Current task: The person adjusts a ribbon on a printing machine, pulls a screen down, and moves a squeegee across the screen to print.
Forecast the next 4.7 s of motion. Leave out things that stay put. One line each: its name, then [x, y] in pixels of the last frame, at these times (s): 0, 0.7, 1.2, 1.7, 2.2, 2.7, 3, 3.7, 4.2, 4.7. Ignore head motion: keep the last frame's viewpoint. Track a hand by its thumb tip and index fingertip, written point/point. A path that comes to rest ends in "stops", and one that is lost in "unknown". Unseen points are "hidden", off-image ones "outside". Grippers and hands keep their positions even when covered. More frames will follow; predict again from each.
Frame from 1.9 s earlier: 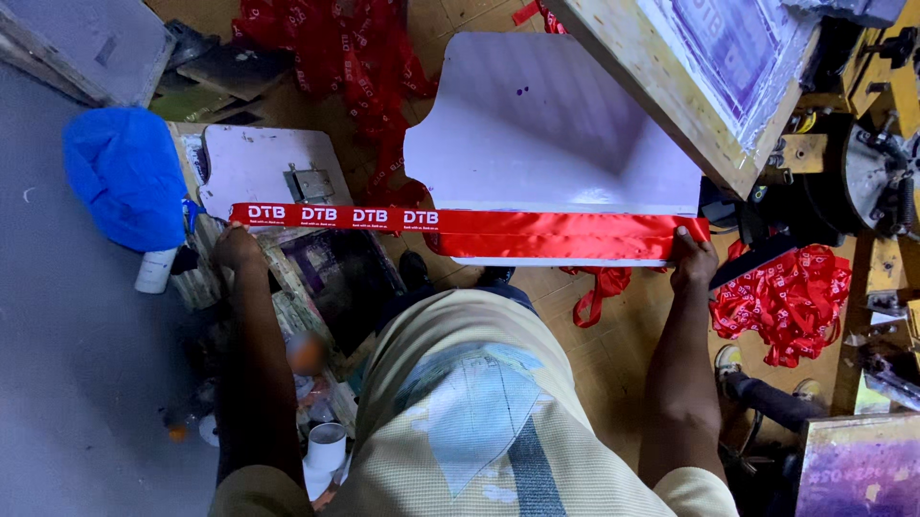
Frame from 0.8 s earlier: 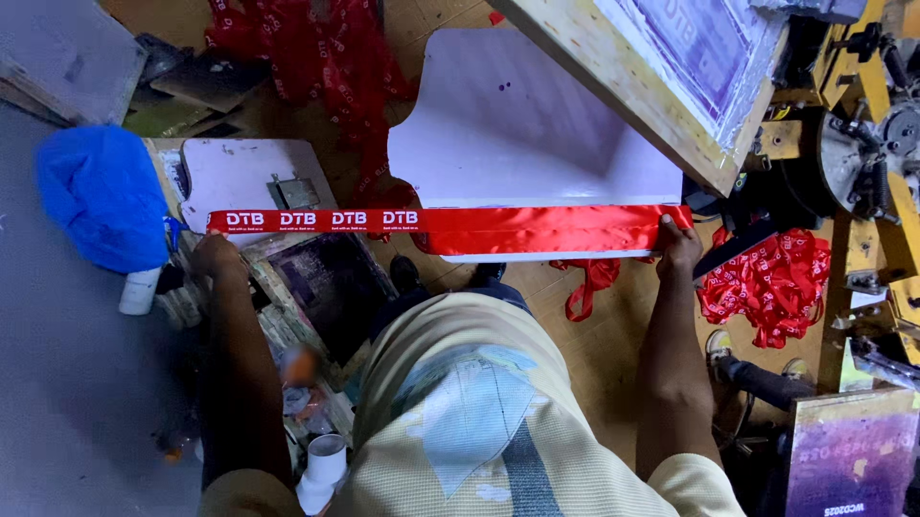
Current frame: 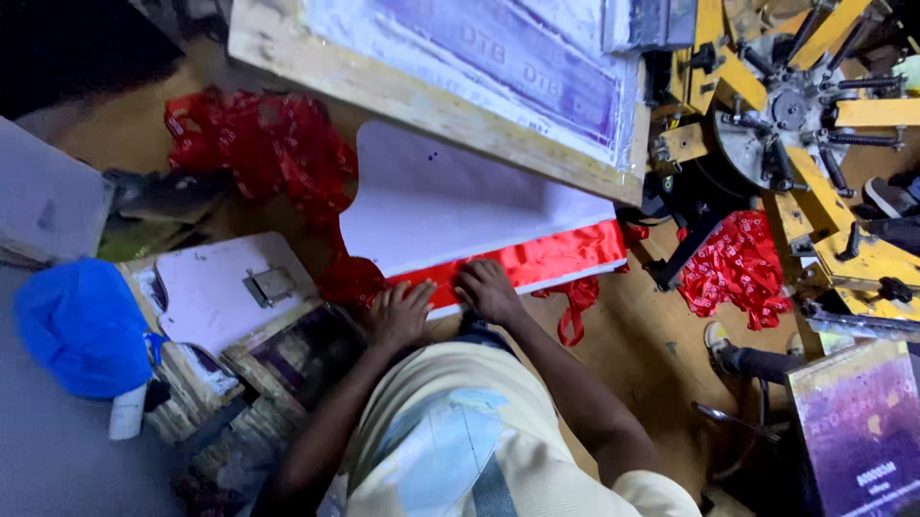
red satin ribbon with DTB logos: [460, 269] [475, 257] [475, 257] hidden hidden hidden hidden hidden hidden hidden
wooden-framed printing screen: [474, 65] [456, 5] [463, 71] [457, 195] [464, 226] [475, 222] [472, 217] stops
small gray squeegee: [647, 24] [647, 24] [647, 24] [647, 24] [564, 156] [555, 134] [468, 138] [386, 164] [402, 194] [409, 240]
left hand: [430, 305]/[434, 283] [410, 310]/[412, 319] [348, 299]/[357, 293] [322, 284]/[325, 283] [343, 310]/[356, 319] [347, 308]/[360, 324] [345, 300]/[359, 317] [347, 301]/[361, 320] stops
right hand: [458, 287]/[460, 273] [553, 175]/[584, 161] [584, 239]/[601, 224] [636, 246]/[627, 249] [563, 173]/[580, 161] [568, 135]/[574, 136] [490, 157]/[489, 142] [427, 169]/[421, 160] [442, 183]/[429, 186] [458, 251]/[444, 228]

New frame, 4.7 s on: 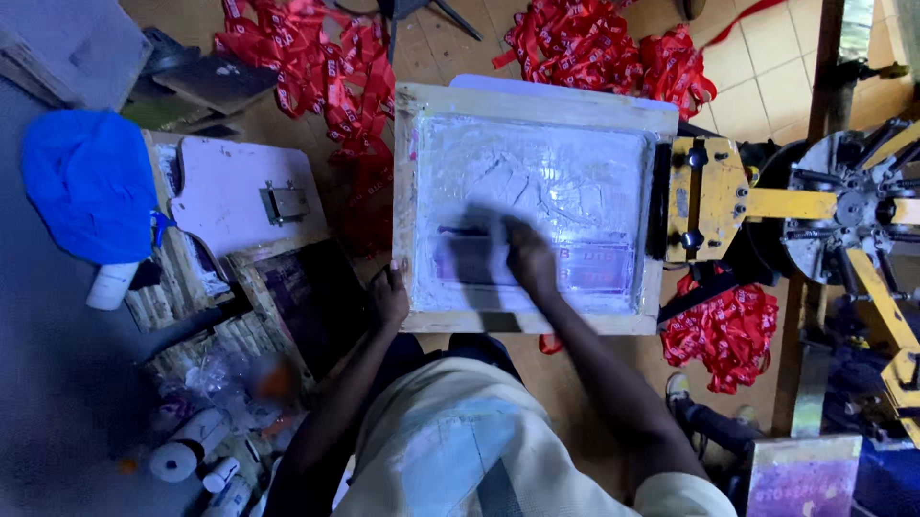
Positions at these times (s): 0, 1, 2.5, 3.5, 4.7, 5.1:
small gray squeegee: [500, 230] [446, 215] [421, 245] [514, 320] [616, 295] [500, 277]
right hand: [516, 247]/[511, 221] [467, 223]/[461, 197] [454, 258]/[450, 236] [538, 266]/[530, 256] [603, 308]/[615, 301] [488, 305]/[499, 295]

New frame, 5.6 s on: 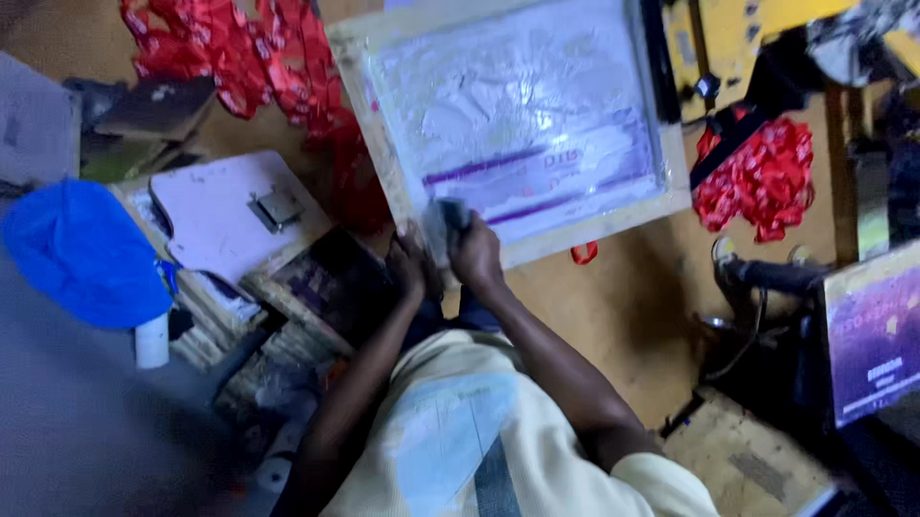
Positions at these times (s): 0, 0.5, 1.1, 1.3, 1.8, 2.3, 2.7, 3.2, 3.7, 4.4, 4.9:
small gray squeegee: [453, 217] [459, 102] [618, 128] [656, 136] [557, 161] [433, 199] [645, 153] [545, 168] [405, 207] [661, 89] [679, 78]
left hand: [407, 226]/[411, 233] [403, 224]/[414, 239] [406, 226]/[412, 244] [407, 226]/[416, 243] [405, 225]/[405, 232] [390, 236]/[399, 248] [407, 234]/[410, 247] [412, 234]/[413, 244] [406, 231]/[416, 242] [404, 229]/[411, 244] [406, 237]/[413, 253]
right hand: [456, 223]/[464, 217] [477, 118]/[469, 93] [628, 149]/[636, 132] [660, 147]/[678, 129] [567, 189]/[577, 177] [460, 221]/[464, 208] [648, 161]/[665, 154] [564, 197]/[574, 186] [439, 241]/[448, 213] [655, 97]/[674, 84] [655, 103]/[662, 91]

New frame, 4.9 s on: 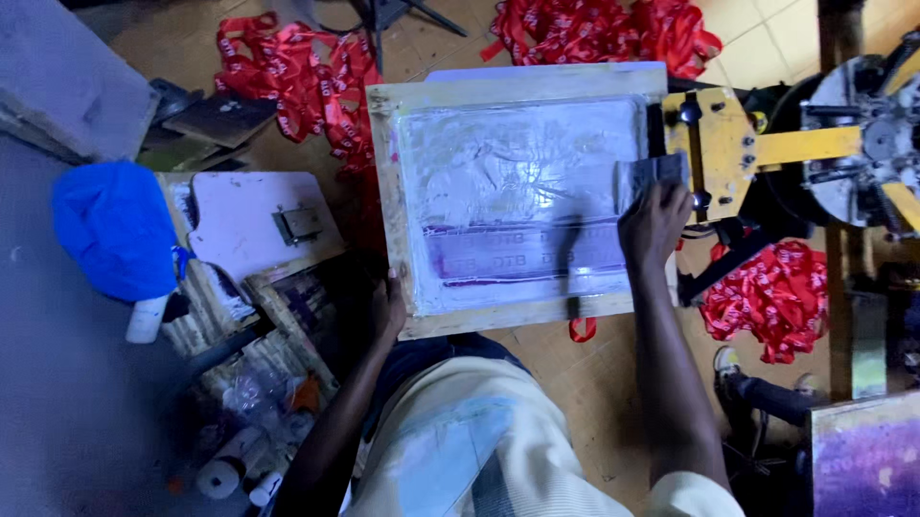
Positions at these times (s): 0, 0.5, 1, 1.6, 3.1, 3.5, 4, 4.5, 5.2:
red satin ribbon with DTB logos: hidden hidden hidden hidden [548, 248] [553, 265] [566, 268] [618, 264] [490, 281]
wooden-framed printing screen: [522, 198] [537, 200] [619, 187] [599, 157] [706, 144] stops
small gray squeegee: [650, 177] [763, 82] [763, 82] [763, 82] [763, 82] [763, 82] [763, 82] hidden hidden
left hand: [392, 272]/[398, 289] [387, 285]/[395, 292] [391, 259]/[394, 298] [421, 287]/[421, 285] [434, 273]/[436, 274] [430, 281]/[430, 281] [432, 287]/[431, 284] [401, 275]/[392, 273] [246, 297]/[256, 292]
right hand: [643, 195]/[650, 186] [623, 300]/[631, 295] [621, 334]/[624, 327] [644, 299]/[663, 296] [672, 242]/[675, 242] [677, 248]/[658, 252] [684, 256]/[685, 265] [810, 278]/[795, 255] [672, 266]/[679, 273]

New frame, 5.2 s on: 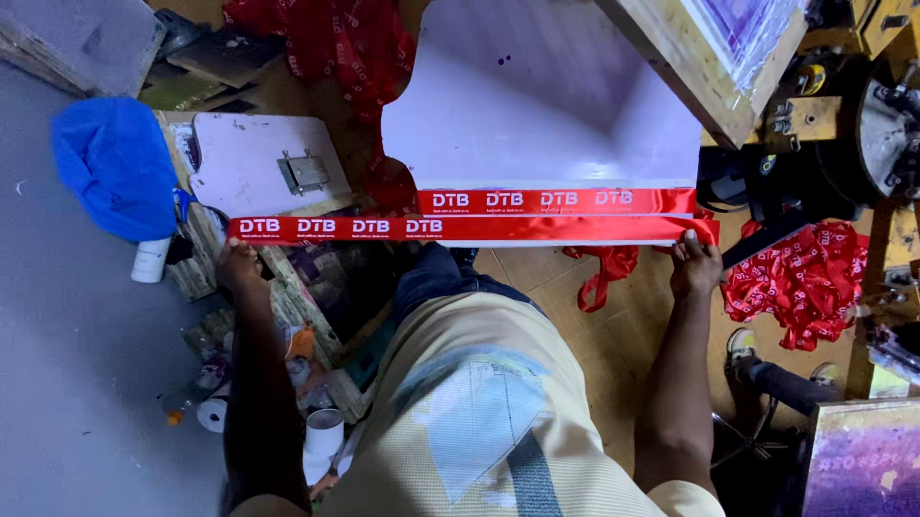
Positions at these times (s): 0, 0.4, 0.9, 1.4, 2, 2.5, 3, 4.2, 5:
left hand: [222, 230]/[229, 225] [226, 224]/[220, 227] [220, 216]/[224, 211] [215, 225]/[230, 213] [226, 221]/[235, 221] [218, 213]/[233, 201] [232, 216]/[239, 213] [453, 253]/[456, 231] [401, 197]/[428, 210]
right hand: [688, 228]/[695, 236] [689, 221]/[694, 228] [689, 219]/[695, 226] [692, 220]/[698, 231] [692, 218]/[698, 230] [691, 217]/[698, 229] [691, 219]/[701, 235] [578, 248]/[571, 239] [692, 157]/[678, 143]

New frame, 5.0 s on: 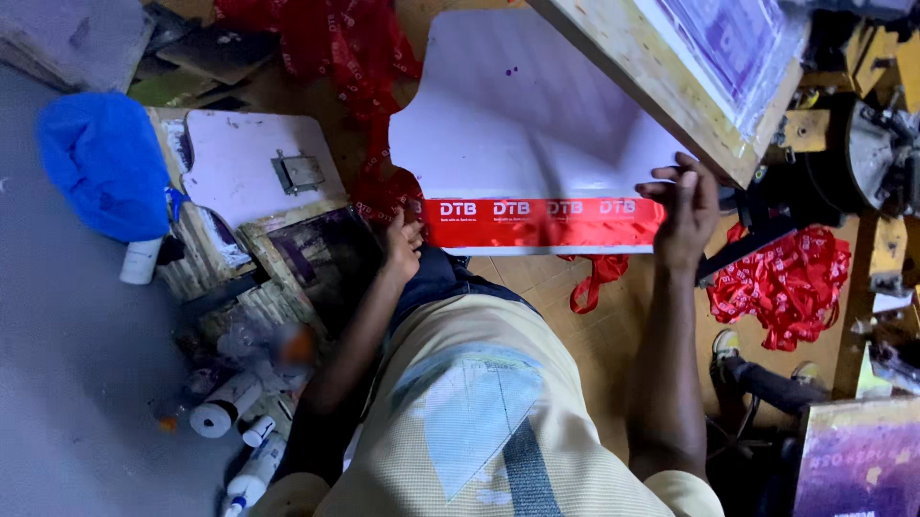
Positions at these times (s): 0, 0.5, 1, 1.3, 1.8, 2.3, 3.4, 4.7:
red satin ribbon with DTB logos: [543, 210] [543, 210] [543, 210] [565, 216] [607, 228] [510, 220] [467, 216] [487, 219]
left hand: [400, 203]/[426, 216] [409, 215]/[423, 226] [433, 225]/[422, 229] [436, 222]/[432, 222] [432, 218]/[436, 223] [266, 212]/[260, 211] [187, 202]/[204, 197] [310, 217]/[311, 224]
right hand: [690, 176]/[676, 160] [661, 184]/[665, 178] [710, 204]/[688, 215] [703, 210]/[694, 217] [779, 244]/[778, 242] [740, 215]/[748, 228] [684, 211]/[699, 227] [640, 218]/[661, 228]

